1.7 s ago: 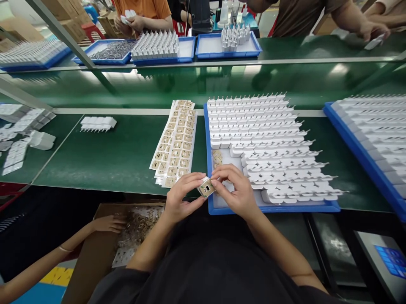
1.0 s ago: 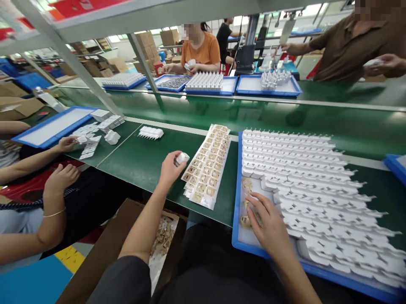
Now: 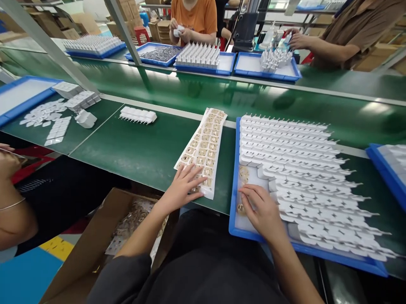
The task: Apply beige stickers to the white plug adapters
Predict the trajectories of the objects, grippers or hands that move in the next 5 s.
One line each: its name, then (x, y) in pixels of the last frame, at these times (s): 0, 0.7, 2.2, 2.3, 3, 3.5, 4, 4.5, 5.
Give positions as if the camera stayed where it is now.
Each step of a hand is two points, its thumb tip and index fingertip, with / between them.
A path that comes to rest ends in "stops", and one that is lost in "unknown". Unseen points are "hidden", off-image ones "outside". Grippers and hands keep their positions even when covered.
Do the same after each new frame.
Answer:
white plug adapter: hidden hidden (302, 217) (316, 234) (275, 226) (266, 224) (268, 226) (271, 230) (272, 229)
sheet of beige stickers: (197, 142) (235, 180) (239, 183) stops
beige sticker: hidden (247, 227) (281, 258) (283, 258) (255, 243) (266, 231) (264, 229) (260, 226) (254, 223)
left hand: (202, 194)/(208, 179) (236, 218)/(251, 207) (280, 221)/(285, 215) (287, 229)/(288, 217) (249, 227)/(244, 212) (248, 226)/(251, 212) stops
right hand: (245, 196)/(238, 191) (260, 220)/(257, 208) (288, 265)/(291, 267) (291, 264)/(294, 266) (263, 243)/(265, 244) (273, 229)/(275, 229) (273, 224)/(273, 224) (270, 223)/(269, 221) (260, 219)/(267, 220)

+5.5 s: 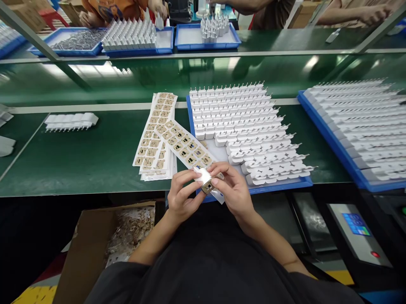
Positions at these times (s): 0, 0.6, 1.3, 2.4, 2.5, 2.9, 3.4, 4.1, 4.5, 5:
white plug adapter: (204, 177) (194, 174) (105, 125) (97, 120) stops
white plug adapter: hidden hidden hidden hidden hidden hidden (244, 154) (221, 187) (215, 187) (214, 187)
sheet of beige stickers: (191, 155) (191, 155) (191, 155) (196, 171) (196, 171) (200, 169) stops
beige sticker: (207, 187) (219, 188) hidden hidden hidden hidden hidden hidden hidden hidden
beige sticker: hidden hidden hidden hidden hidden (231, 201) (246, 200) (215, 204) (221, 192) (215, 187)
left hand: (205, 187)/(202, 185) (198, 183)/(189, 169) (110, 124)/(102, 122) (223, 206)/(224, 185) (223, 207)/(225, 188) (220, 200)/(224, 180) (236, 160)/(240, 155) (213, 194)/(206, 179) (211, 192)/(210, 177) (214, 191)/(209, 179)
right hand: (211, 179)/(212, 178) (222, 185)/(221, 182) (222, 175)/(216, 173) (229, 196)/(225, 189) (228, 200)/(225, 192) (239, 201)/(237, 202) (254, 200)/(252, 199) (223, 197)/(222, 198) (229, 185)/(228, 186) (223, 181)/(223, 180)

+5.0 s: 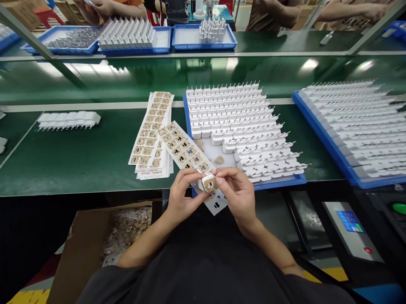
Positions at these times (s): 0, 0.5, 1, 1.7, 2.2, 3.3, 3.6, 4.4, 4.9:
white plug adapter: (207, 182) (205, 184) (205, 184) (202, 182) (165, 167) (107, 125) (95, 117) stops
sheet of beige stickers: (191, 164) (191, 164) (191, 164) (191, 164) (191, 164) (197, 170) (194, 167) (199, 166) (195, 163)
beige sticker: (210, 184) (208, 185) (207, 186) (205, 191) (218, 162) hidden hidden hidden hidden
beige sticker: hidden hidden hidden hidden hidden hidden (214, 201) (245, 217) (240, 207)
left hand: (209, 188)/(205, 176) (209, 188)/(205, 177) (206, 188)/(202, 180) (204, 189)/(199, 186) (179, 174)/(171, 162) (119, 109)/(114, 109) (204, 190)/(208, 179) (236, 187)/(235, 169) (241, 184)/(236, 169)
right hand: (218, 178)/(218, 177) (215, 180)/(217, 178) (215, 177)/(220, 169) (211, 185)/(207, 180) (222, 167)/(220, 156) (217, 168)/(213, 163) (218, 191)/(214, 184) (250, 214)/(251, 214) (244, 204)/(244, 204)

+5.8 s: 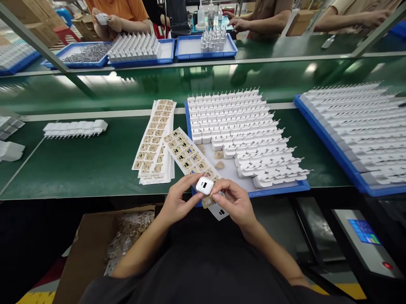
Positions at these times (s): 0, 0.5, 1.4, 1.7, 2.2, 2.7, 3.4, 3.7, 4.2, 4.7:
white plug adapter: (204, 186) (204, 186) (202, 184) (199, 179) (200, 181) (199, 182) (108, 126) (103, 122) (106, 125) (106, 125)
sheet of beige stickers: (195, 169) (195, 169) (195, 169) (195, 169) (195, 169) (195, 169) (195, 169) (195, 169) (202, 180) (201, 179)
beige sticker: (207, 201) (207, 188) (204, 187) (201, 183) (204, 192) (202, 190) (212, 156) hidden hidden hidden
left hand: (202, 194)/(204, 175) (204, 192)/(201, 180) (204, 191)/(201, 181) (202, 189)/(194, 181) (203, 189)/(201, 192) (203, 193)/(196, 187) (119, 126)/(114, 123) (114, 112)/(104, 116) (201, 187)/(206, 176) (208, 201)/(215, 191)
right hand: (214, 195)/(214, 195) (214, 181)/(214, 181) (208, 182)/(210, 181) (205, 188)/(209, 175) (206, 185)/(209, 183) (208, 187)/(206, 186) (218, 168)/(214, 164) (220, 168)/(215, 163) (218, 191)/(214, 189) (221, 204)/(218, 202)

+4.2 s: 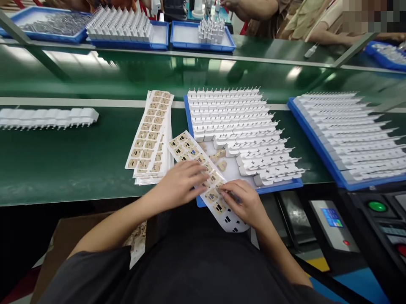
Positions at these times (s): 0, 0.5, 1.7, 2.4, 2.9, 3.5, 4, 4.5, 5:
white plug adapter: hidden hidden (216, 177) (208, 183) (211, 186) (211, 186) (209, 185) (213, 184) (213, 187)
beige sticker: (219, 207) (224, 208) (222, 221) (213, 207) (218, 190) (213, 188) (210, 187) (215, 187) (216, 193)
left hand: (207, 187)/(211, 176) (212, 201)/(218, 190) (215, 185)/(208, 163) (208, 193)/(206, 175) (207, 194)/(212, 177) (207, 194)/(212, 177) (206, 193)/(208, 178) (208, 192)/(210, 184) (209, 194)/(210, 189)
right hand: (224, 191)/(220, 189) (226, 203)/(223, 202) (226, 215)/(229, 215) (218, 199)/(218, 199) (222, 182)/(224, 182) (217, 183)/(219, 180) (216, 185)/(218, 172) (211, 190)/(214, 179) (217, 185)/(215, 184)

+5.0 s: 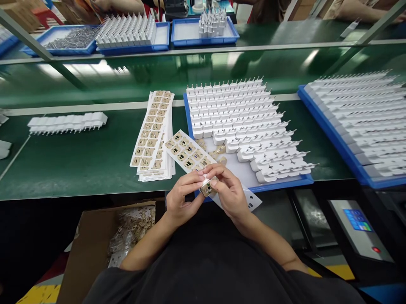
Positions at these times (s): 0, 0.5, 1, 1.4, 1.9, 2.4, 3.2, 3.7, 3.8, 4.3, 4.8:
white plug adapter: (207, 183) (203, 185) (186, 172) (105, 142) (85, 140) stops
sheet of beige stickers: (206, 168) (206, 168) (206, 168) (206, 168) (206, 173) (209, 181) (212, 175) (213, 174) (213, 174) (211, 173) (210, 172)
beige sticker: (208, 189) (203, 187) (218, 152) hidden hidden hidden hidden hidden hidden hidden hidden
left hand: (206, 190)/(203, 185) (204, 193)/(197, 183) (189, 182)/(179, 168) (113, 140)/(105, 137) (121, 137)/(115, 131) (218, 204)/(223, 186) (217, 190)/(224, 177) (220, 185)/(222, 185) (221, 184)/(220, 185) (222, 189)/(217, 175) (228, 188)/(221, 172)
right hand: (211, 181)/(208, 179) (211, 182)/(207, 172) (226, 164)/(224, 156) (221, 169)/(219, 165) (228, 175)/(222, 171) (229, 203)/(225, 191) (233, 186)/(228, 185) (237, 185)/(229, 177) (236, 188)/(230, 178) (236, 185)/(230, 179) (232, 189)/(229, 188)

